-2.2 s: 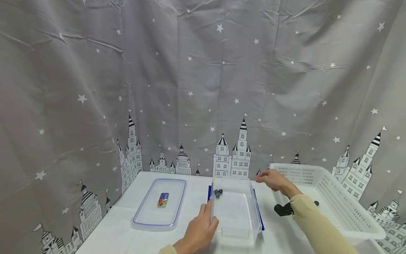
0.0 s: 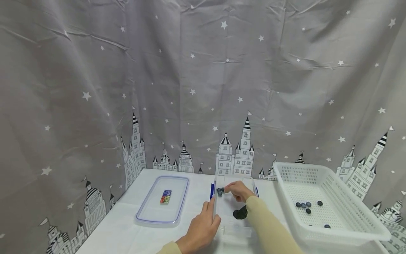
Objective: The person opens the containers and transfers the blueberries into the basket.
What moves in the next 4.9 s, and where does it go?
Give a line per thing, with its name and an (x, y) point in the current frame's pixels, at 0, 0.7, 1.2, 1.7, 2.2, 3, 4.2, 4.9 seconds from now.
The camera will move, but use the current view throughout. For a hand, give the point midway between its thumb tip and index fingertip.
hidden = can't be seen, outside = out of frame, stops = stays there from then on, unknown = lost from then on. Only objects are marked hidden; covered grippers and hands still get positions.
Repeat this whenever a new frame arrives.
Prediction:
blueberry: (220, 193) (220, 193) (220, 194) (219, 193) (220, 193) (226, 183) (254, 170) (286, 174)
right hand: (217, 189) (216, 195) (215, 195) (215, 194) (216, 194) (219, 183) (247, 170) (279, 174)

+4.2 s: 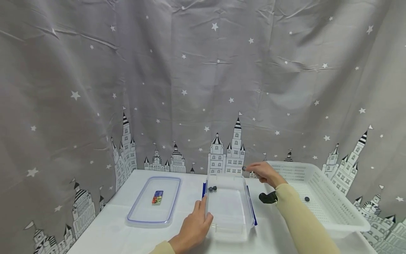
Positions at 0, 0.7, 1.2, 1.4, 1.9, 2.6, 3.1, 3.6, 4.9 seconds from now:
blueberry: (244, 168) (275, 172) (285, 183) (289, 188) (290, 195) hidden hidden hidden hidden
right hand: (239, 169) (268, 172) (280, 186) (287, 190) (288, 197) (268, 179) (248, 173) (227, 175) (209, 186)

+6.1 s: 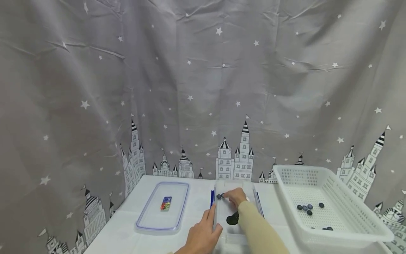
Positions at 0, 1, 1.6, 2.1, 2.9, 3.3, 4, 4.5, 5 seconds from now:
blueberry: (223, 195) (222, 196) (223, 196) (224, 196) (229, 187) (238, 184) (261, 179) (281, 178) (297, 185)
right hand: (219, 196) (218, 195) (219, 195) (219, 195) (223, 187) (231, 184) (254, 179) (274, 179) (291, 188)

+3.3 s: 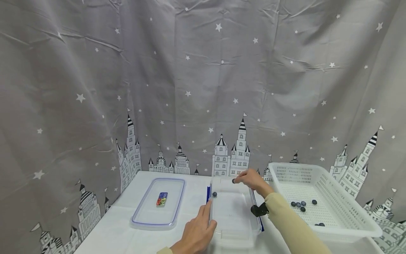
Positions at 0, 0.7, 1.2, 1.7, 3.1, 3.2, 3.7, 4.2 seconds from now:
blueberry: (234, 181) (257, 176) (276, 176) (292, 183) (286, 193) (286, 193) hidden hidden
right hand: (227, 181) (250, 176) (269, 176) (285, 186) (292, 194) (289, 192) (267, 178) (249, 175)

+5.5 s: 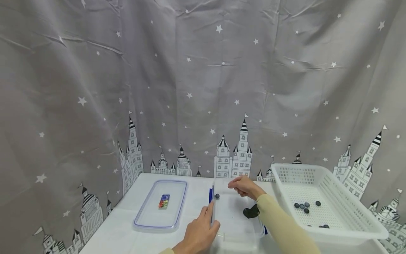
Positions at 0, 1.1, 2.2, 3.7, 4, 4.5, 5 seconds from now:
blueberry: (217, 196) (217, 196) (217, 196) (220, 189) (224, 186) (235, 180) (249, 178)
right hand: (220, 186) (216, 193) (213, 196) (213, 190) (216, 185) (227, 180) (241, 177)

